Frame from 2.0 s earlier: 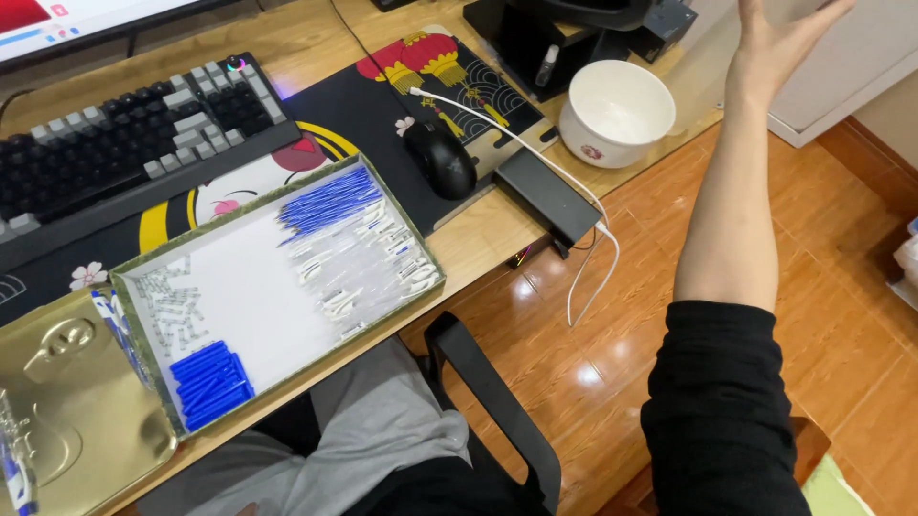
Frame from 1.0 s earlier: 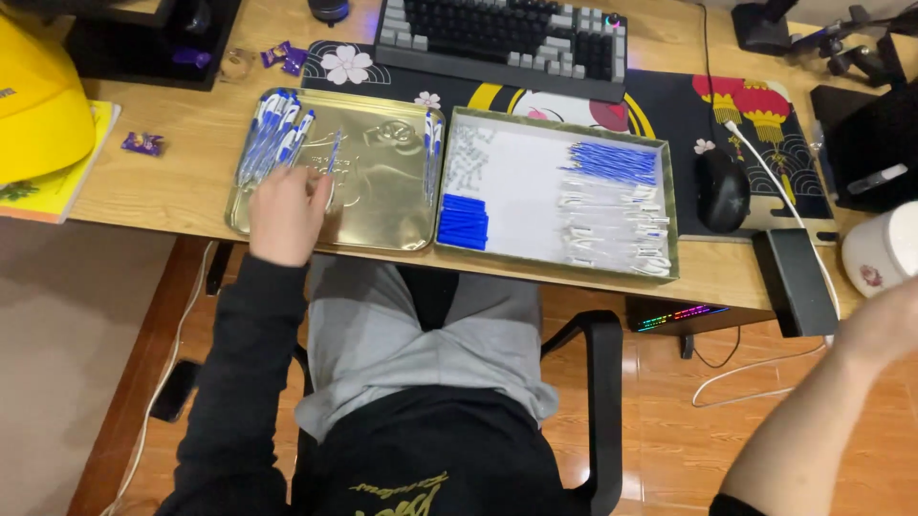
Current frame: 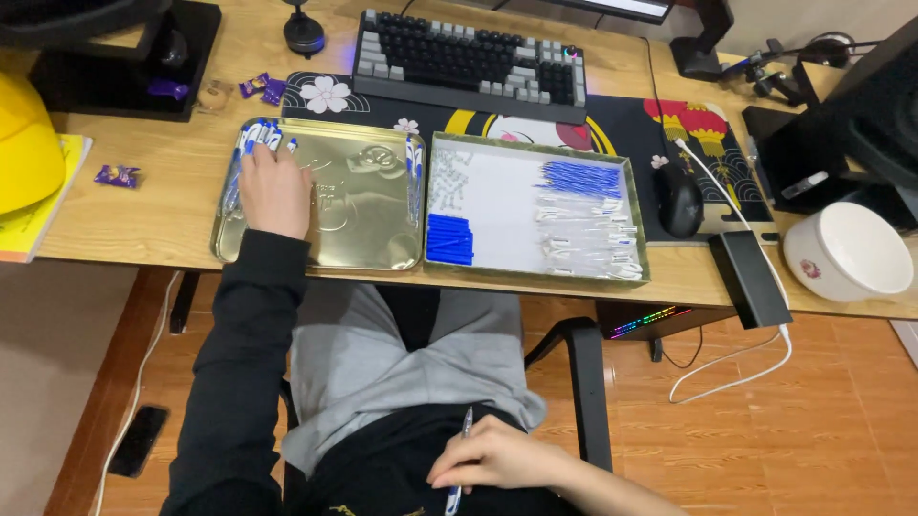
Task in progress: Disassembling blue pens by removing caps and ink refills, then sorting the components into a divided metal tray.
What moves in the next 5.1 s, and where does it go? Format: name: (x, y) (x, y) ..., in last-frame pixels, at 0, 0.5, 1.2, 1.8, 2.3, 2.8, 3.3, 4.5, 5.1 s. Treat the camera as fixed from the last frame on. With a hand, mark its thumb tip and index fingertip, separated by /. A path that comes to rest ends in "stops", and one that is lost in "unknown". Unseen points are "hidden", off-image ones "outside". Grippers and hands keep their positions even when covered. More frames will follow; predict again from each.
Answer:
blue and white pen: (460, 462) (470, 414) (554, 355) (530, 333) (537, 331) (541, 359) (551, 288) (474, 270) (506, 320)
clear-barreled pen with white clip: (283, 161) (303, 164) (468, 270) (478, 276) (481, 281) (486, 311) (469, 316) (462, 356) (466, 276)
blue pen cap: hidden hidden (438, 244) (441, 270) (448, 278) (506, 313) (503, 269) (439, 240) hidden
left hand: (302, 170)/(283, 160) (306, 160)/(304, 170) (455, 261)/(460, 238) (468, 277)/(468, 258) (473, 281)/(474, 266) (497, 310)/(496, 296) (468, 323)/(475, 302) (458, 326)/(462, 318) (411, 274)/(423, 265)
right hand: (439, 489)/(425, 480) (474, 453)/(457, 419) (520, 322)/(501, 304) (487, 292)/(487, 280) (488, 294)/(485, 282) (499, 315)/(488, 302) (504, 251)/(495, 246) (431, 249)/(424, 236) (453, 285)/(443, 268)

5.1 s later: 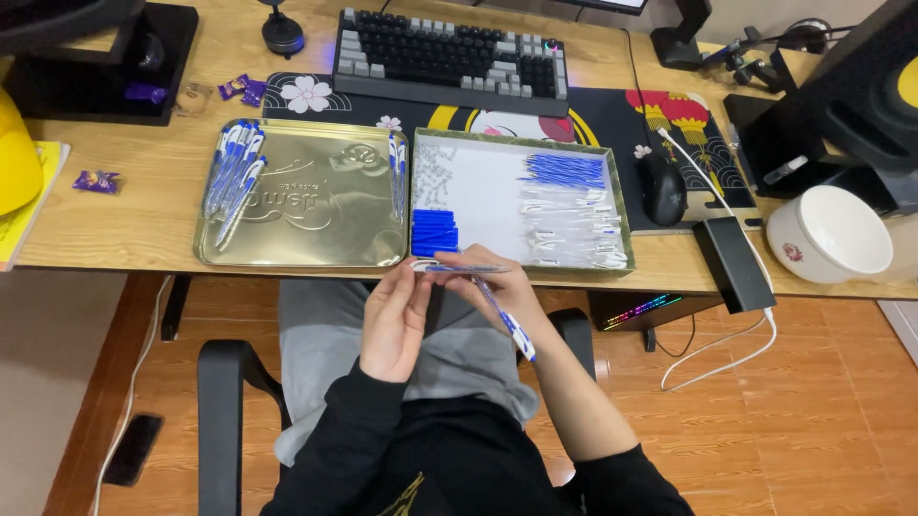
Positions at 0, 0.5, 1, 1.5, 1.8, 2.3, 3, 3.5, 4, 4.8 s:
blue and white pen: (501, 311) (535, 271) (525, 257) (469, 164) (452, 151) (478, 279) (599, 199) (600, 227) (592, 225) (618, 209)
clear-barreled pen with white clip: (459, 268) (497, 212) (472, 213) hidden hidden hidden hidden hidden hidden hidden
blue ink refill: hidden (466, 277) (454, 256) (444, 246) (443, 250) (415, 260) (564, 174) hidden hidden hidden
left hand: (404, 268)/(416, 259) (455, 288)/(464, 284) (438, 284)/(447, 279) (429, 285)/(439, 279) (429, 285)/(440, 280) (426, 277)/(437, 271) (453, 303)/(478, 306) (452, 304)/(476, 308) (440, 300)/(464, 305) (262, 193)/(248, 190)
right hand: (445, 277)/(435, 259) (485, 221)/(478, 214) (461, 225)/(455, 223) (449, 177)/(456, 181) (446, 159)/(453, 155) (412, 266)/(398, 256) (582, 187)/(575, 178) (582, 213)/(578, 202) (578, 204)/(571, 193) (571, 184)/(557, 181)

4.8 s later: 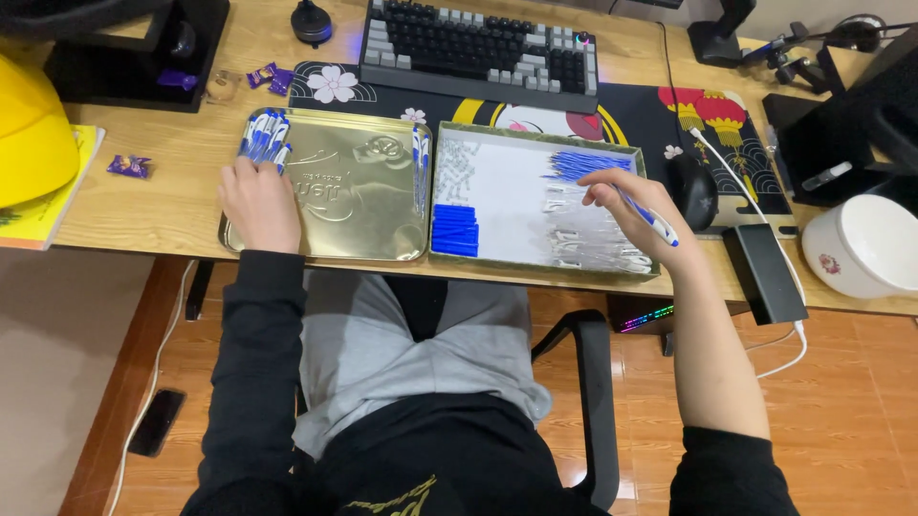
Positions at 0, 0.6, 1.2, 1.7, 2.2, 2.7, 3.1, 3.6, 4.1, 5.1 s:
blue and white pen: (643, 212) (579, 248) (602, 260) (540, 301) (548, 304) (583, 321) (482, 268) (472, 259) (502, 233) (514, 218)
clear-barreled pen with white clip: (273, 175) (311, 190) (386, 195) (469, 231) (464, 231) (468, 249) (389, 229) (394, 230) (403, 254) (479, 167)
blue pen cap: hidden (336, 168) (367, 170) (426, 230) (425, 232) (528, 263) (446, 240) (446, 234) hidden hidden
left hand: (283, 180)/(270, 177) (313, 195)/(315, 183) (378, 199)/(365, 151) (460, 240)/(454, 210) (466, 239)/(457, 216) (467, 252)/(477, 235) (392, 235)/(388, 213) (399, 240)/(393, 216) (394, 238)/(379, 205) (422, 195)/(445, 203)
right hand: (595, 184)/(581, 180) (531, 213)/(509, 211) (550, 218)/(514, 223) (480, 251)/(484, 234) (488, 247)/(483, 234) (535, 256)/(518, 251) (444, 244)/(443, 235) (439, 238)/(439, 230) (464, 207)/(459, 207) (474, 168)/(453, 171)

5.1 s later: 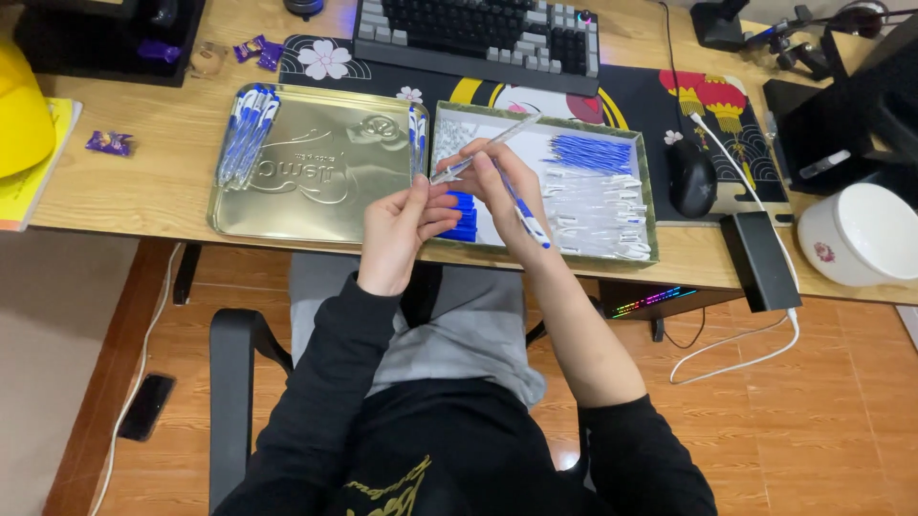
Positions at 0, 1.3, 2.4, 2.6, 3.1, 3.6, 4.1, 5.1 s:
blue and white pen: (519, 202) (525, 113) (607, 166) (635, 213) (659, 225) (629, 236) (602, 249) (505, 319)
clear-barreled pen with white clip: (485, 149) (520, 87) (618, 161) (623, 202) hidden hidden hidden hidden
clear-barreled pen with white clip: hidden hidden hidden hidden hidden (261, 138) (274, 139) (442, 296)
blue pen cap: hidden hidden hidden hidden hidden hidden (298, 105) (474, 278)
blue ink refill: (438, 178) (438, 154) (582, 143) hidden hidden hidden hidden hidden
left hand: (424, 178)/(446, 186) (423, 175)/(423, 177) (424, 193)/(420, 171) (378, 189)/(376, 168) (277, 166)/(275, 154) (257, 168)/(243, 167) (264, 164)/(251, 163) (447, 307)/(452, 279)
right hand: (480, 150)/(457, 153) (514, 89)/(505, 96) (593, 153)/(590, 139) (609, 208)/(604, 198) (626, 208)/(618, 202) (589, 215)/(582, 200) (561, 223)/(550, 213) (456, 285)/(450, 285)

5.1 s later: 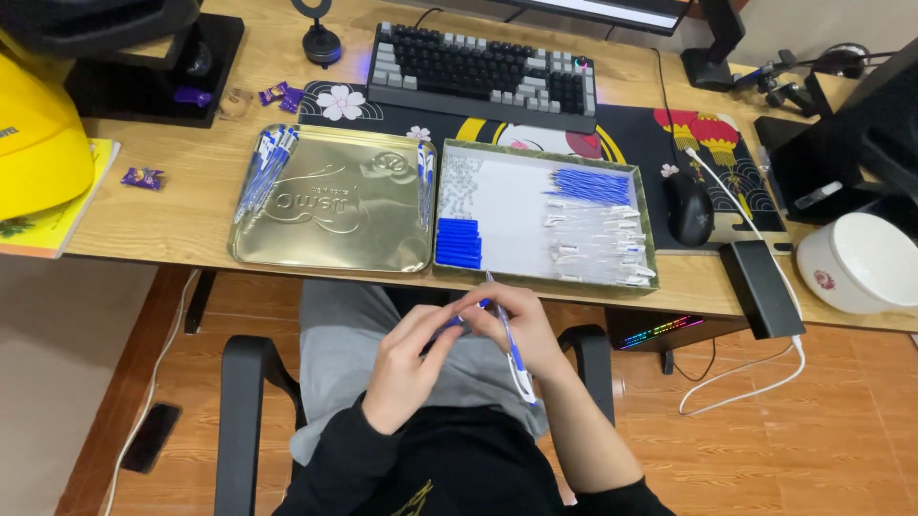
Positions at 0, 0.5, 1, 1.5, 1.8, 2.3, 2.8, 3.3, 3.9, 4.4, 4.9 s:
blue and white pen: (511, 344) (503, 351) (523, 349) (528, 330) (515, 329) (519, 324) (700, 199) (685, 194) (552, 303) (531, 295) (522, 244)
clear-barreled pen with white clip: (450, 321) (451, 327) (456, 316) (452, 265) (464, 272) (460, 274) (400, 281) (414, 287) (460, 302) (440, 305) (416, 291)
blue pen cap: (480, 304) (473, 313) (457, 313) (399, 265) (415, 276) (420, 277) (365, 264) (385, 261) (484, 286) (471, 283) (487, 228)
left hand: (455, 332)/(459, 304) (458, 332)/(460, 313) (454, 323)/(452, 309) (442, 272)/(435, 252) (455, 277)/(450, 258) (454, 276)/(451, 261) (402, 280)/(385, 265) (414, 281)/(403, 263) (473, 308)/(460, 289) (454, 303)/(446, 294) (426, 290)/(422, 285)
right hand: (464, 310)/(458, 311) (456, 321)/(446, 318) (483, 310)/(455, 309) (484, 287)/(482, 274) (466, 289)/(465, 278) (473, 284)/(468, 275) (697, 157)/(686, 157) (681, 175)/(687, 167) (507, 272)/(496, 260) (469, 281)/(461, 275) (487, 240)/(484, 228)

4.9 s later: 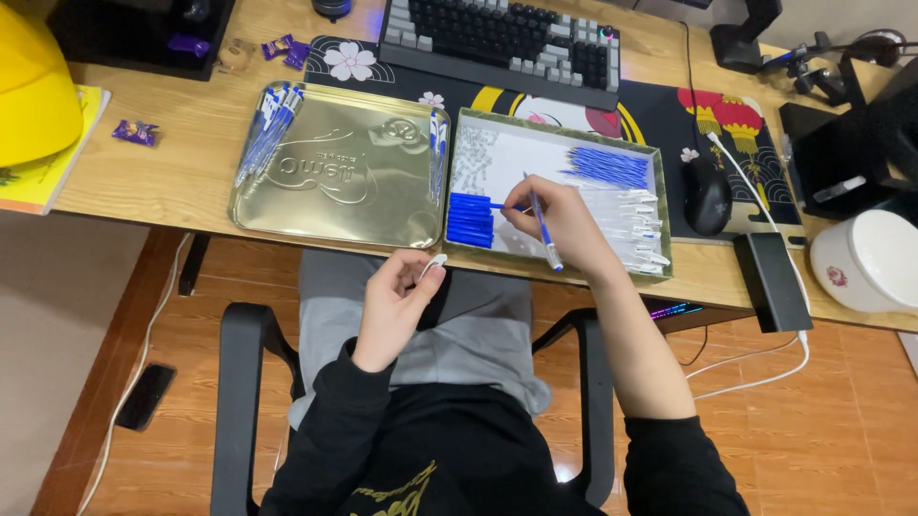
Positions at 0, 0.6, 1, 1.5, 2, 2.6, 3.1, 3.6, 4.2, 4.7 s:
blue and white pen: (542, 225) (510, 238) (529, 283) (518, 279) (517, 273) (723, 168) (647, 224) (576, 216) (539, 212) (529, 249)
clear-barreled pen with white clip: (429, 269) (432, 262) (467, 277) (483, 252) (496, 226) (724, 68) (644, 211) hidden hidden hidden
blue pen cap: (506, 206) (472, 214) hidden hidden hidden hidden hidden hidden hidden hidden
blue ink refill: hidden hidden hidden hidden hidden (526, 176) (475, 163) (493, 192) (438, 191) (476, 199)
left hand: (440, 268)/(436, 263) (440, 265)/(443, 245) (451, 211)/(460, 209) (459, 189)/(466, 195) (464, 190)/(474, 183) (487, 216)/(489, 209) (450, 211)/(451, 202) (458, 219)/(457, 212) (414, 228)/(420, 222) (473, 232)/(478, 223)
right hand: (505, 219)/(503, 207) (485, 219)/(479, 209) (487, 248)/(478, 236) (496, 233)/(486, 224) (488, 223)/(484, 219) (688, 75)/(692, 50) (631, 211)/(616, 203) (525, 168)/(511, 158) (474, 177)/(461, 180) (478, 213)/(477, 200)

